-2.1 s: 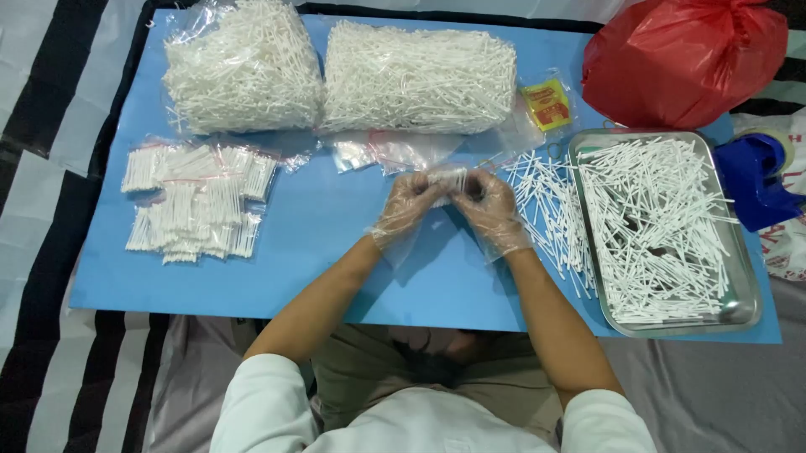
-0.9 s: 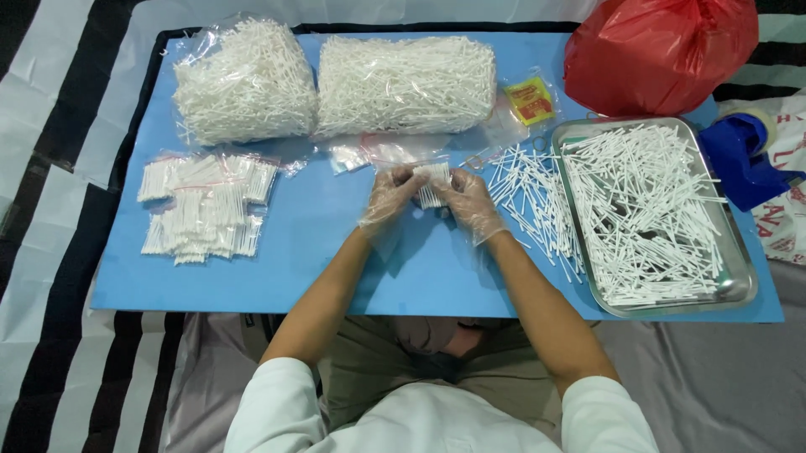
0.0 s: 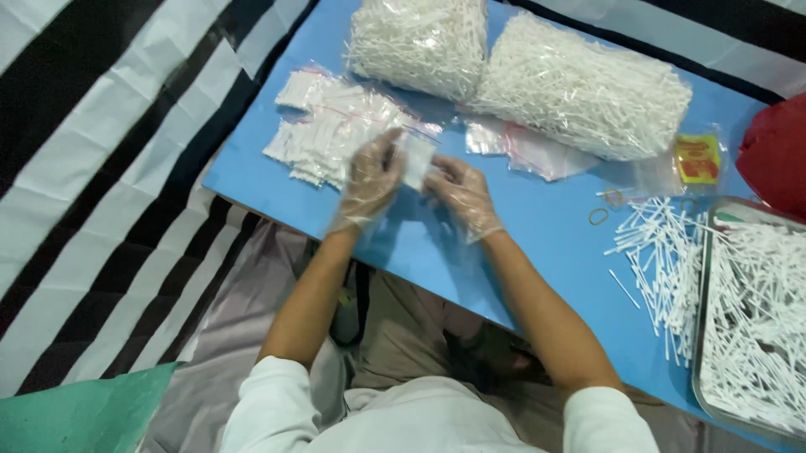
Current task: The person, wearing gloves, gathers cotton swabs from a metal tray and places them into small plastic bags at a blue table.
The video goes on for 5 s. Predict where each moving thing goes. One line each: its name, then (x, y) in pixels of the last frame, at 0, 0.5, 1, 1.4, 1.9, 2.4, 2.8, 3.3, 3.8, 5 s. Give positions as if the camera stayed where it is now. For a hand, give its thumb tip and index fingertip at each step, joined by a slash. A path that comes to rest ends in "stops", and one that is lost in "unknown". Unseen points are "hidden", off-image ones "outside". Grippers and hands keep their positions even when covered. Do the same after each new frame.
small plastic bag of cotton swabs: (414, 160) (347, 112) (363, 136) stops
loose pile of cotton swabs: (662, 264) (662, 264) (662, 264) (662, 264) (681, 257) (668, 251) (686, 255) (689, 273) (697, 265) (704, 261)
left hand: (397, 155)/(401, 130) (365, 108)/(351, 86) (522, 236)/(525, 209) (620, 264)/(607, 253) (658, 268)/(650, 243) (648, 269)/(646, 243) (649, 272)/(652, 250) (611, 301)/(637, 255) (633, 277)/(656, 252) (634, 267)/(644, 257)
right hand: (424, 176)/(431, 161) (418, 177)/(417, 167) (540, 232)/(536, 225) (657, 299)/(671, 298) (643, 297)/(709, 294) (644, 298)/(668, 282) (688, 284)/(709, 272) (624, 343)/(693, 345) (673, 305)/(685, 295) (700, 285)/(707, 286)

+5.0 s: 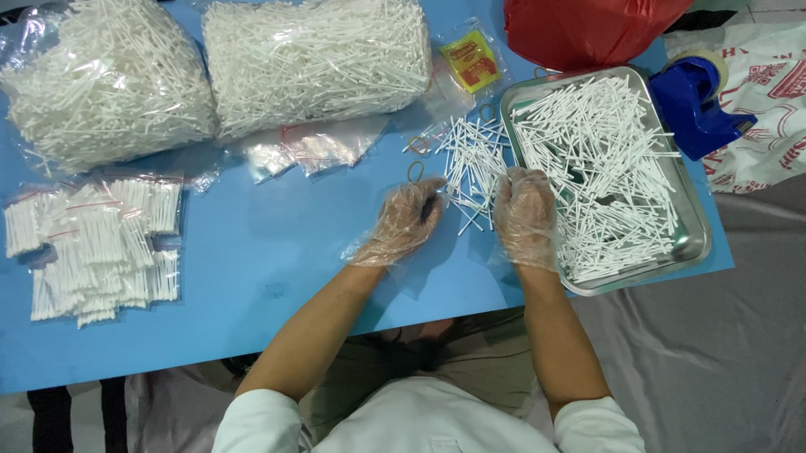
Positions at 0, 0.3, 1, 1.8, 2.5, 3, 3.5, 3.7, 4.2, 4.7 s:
small bunch of cotton swabs: hidden (468, 174) (406, 173) (407, 185) (385, 169) (393, 172) stops
left hand: (436, 200)/(442, 184) (436, 187)/(441, 170) (403, 175)/(411, 179) (412, 183)/(413, 195) (390, 162)/(400, 173) (395, 164)/(406, 176) (395, 168)/(404, 182) (394, 166)/(404, 182) (399, 171)/(408, 186) (394, 171)/(404, 178)
right hand: (500, 177)/(507, 174) (462, 174)/(463, 185) (412, 191)/(410, 200) (405, 194)/(405, 221) (457, 196)/(468, 191) (463, 165)/(477, 157) (455, 161)/(453, 153) (456, 159)/(456, 151) (478, 147)/(474, 140) (404, 185)/(408, 190)

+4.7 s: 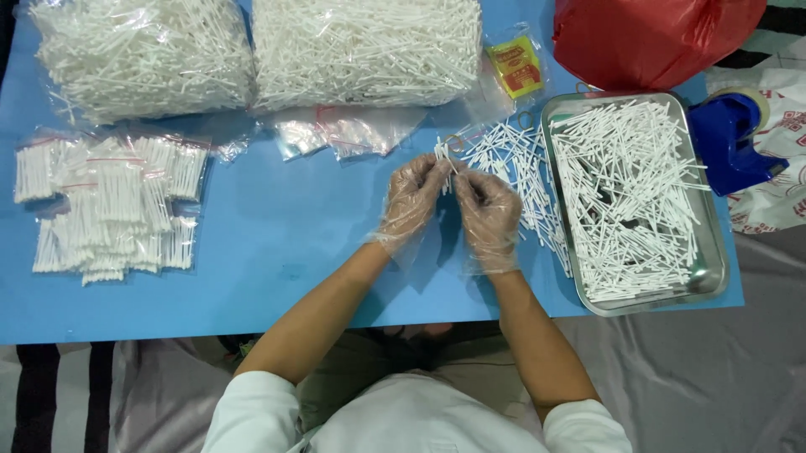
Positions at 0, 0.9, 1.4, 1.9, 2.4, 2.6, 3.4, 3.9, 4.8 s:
small bunch of cotton swabs: (445, 166) (359, 187) (355, 188) (355, 188) (360, 190) (361, 192) stops
left hand: (447, 161)/(454, 170) (347, 183)/(353, 190) (350, 199)/(338, 185) (370, 215)/(342, 196) (369, 214)/(349, 206) (368, 214)/(350, 207) (393, 207)/(384, 199) (487, 185)/(466, 190) (487, 176)/(476, 193)
right hand: (456, 176)/(458, 182) (363, 198)/(370, 197) (368, 205)/(370, 202) (374, 201)/(374, 201) (389, 185)/(379, 171) (382, 178)/(363, 156) (464, 186)/(468, 177) (504, 160)/(504, 166) (518, 158)/(509, 149)

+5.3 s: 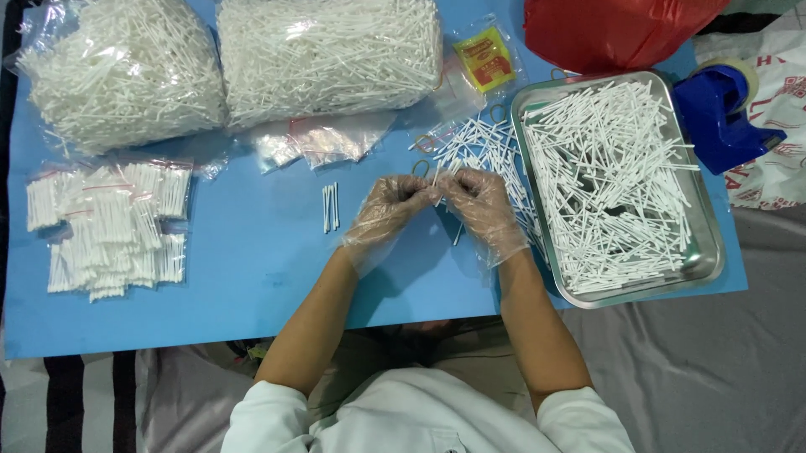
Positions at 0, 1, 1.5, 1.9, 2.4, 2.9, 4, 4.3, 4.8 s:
small bunch of cotton swabs: (441, 177) (449, 183) (446, 190) (424, 161) (418, 159) (427, 163) (439, 175) (437, 179) (358, 206)
left hand: (437, 194)/(435, 208) (451, 195)/(448, 209) (443, 196)/(445, 202) (436, 178)/(435, 183) (431, 169)/(431, 174) (430, 172)/(432, 179) (436, 189)/(443, 197) (442, 195)/(441, 210) (299, 216)/(295, 208)
right hand: (441, 177)/(453, 200) (446, 180)/(458, 145) (446, 175)/(451, 172) (438, 183)/(439, 183) (428, 171)/(431, 191) (430, 178)/(430, 184) (439, 174)/(441, 181) (429, 171)/(433, 185) (351, 205)/(363, 212)

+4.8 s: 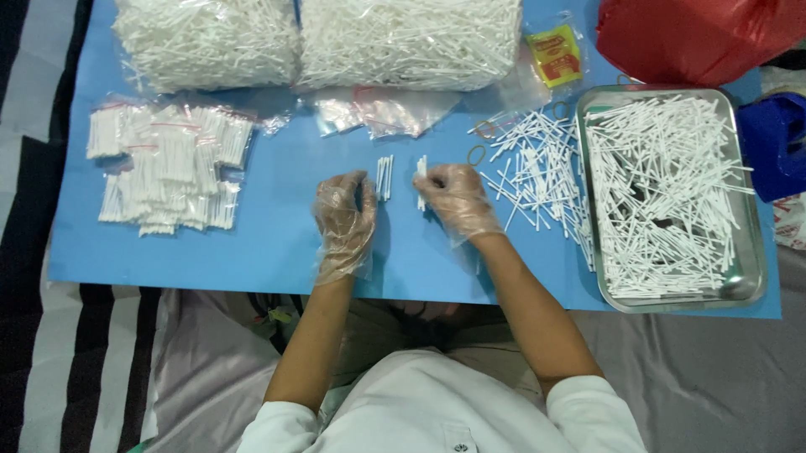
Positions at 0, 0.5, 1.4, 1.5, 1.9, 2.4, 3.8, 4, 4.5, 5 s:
small bunch of cotton swabs: (422, 181) (405, 176) stops
small bunch of cotton swabs: hidden hidden hidden hidden hidden hidden (492, 172) (493, 175) (457, 138) (459, 143)
left hand: (367, 181)/(364, 173) (387, 191)/(380, 183) (391, 192)/(377, 172) (391, 192)/(376, 176) (395, 195)/(383, 180) (390, 193)/(385, 179) (494, 176)/(496, 187) (494, 179)/(493, 191) (461, 134)/(471, 143) (464, 137)/(472, 148)
right hand: (415, 179)/(422, 189) (413, 180)/(417, 179) (424, 209)/(423, 209) (436, 217)/(436, 213) (509, 201)/(529, 185) (515, 182)/(525, 188) (506, 165)/(495, 143) (510, 167)/(499, 146) (488, 196)/(488, 172) (511, 174)/(508, 173)

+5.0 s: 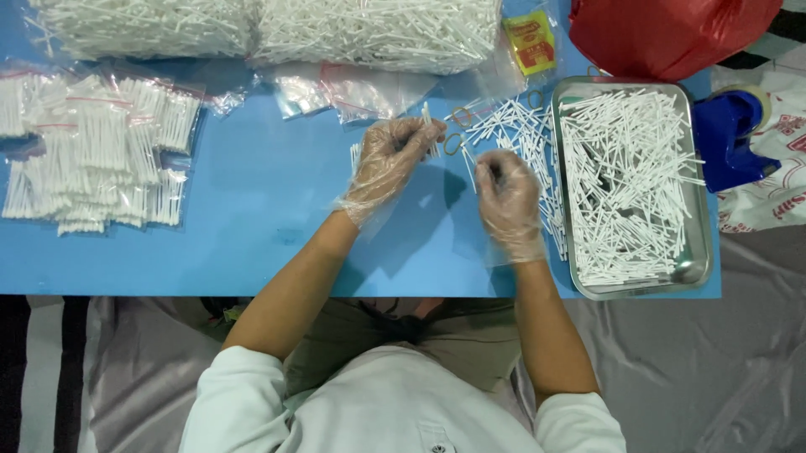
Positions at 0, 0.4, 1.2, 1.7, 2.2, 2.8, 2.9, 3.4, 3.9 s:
small bunch of cotton swabs: (429, 131) (447, 140) (447, 150) (447, 151) (450, 152) (454, 154) (455, 154) (453, 158) (449, 158)
left hand: (436, 124)/(443, 136) (451, 142)/(453, 154) (453, 147)/(451, 153) (451, 149)/(452, 156) (453, 152)/(455, 157) (464, 152)/(461, 158) (462, 153)/(459, 158) (461, 156)/(458, 163) (448, 155)/(450, 150)
right hand: (480, 164)/(477, 163) (455, 161)/(454, 160) (480, 171)/(482, 174) (471, 187)/(480, 188) (480, 166)/(475, 173) (461, 164)/(454, 177) (460, 166)/(452, 180) (451, 166)/(449, 182) (443, 177)/(443, 186)

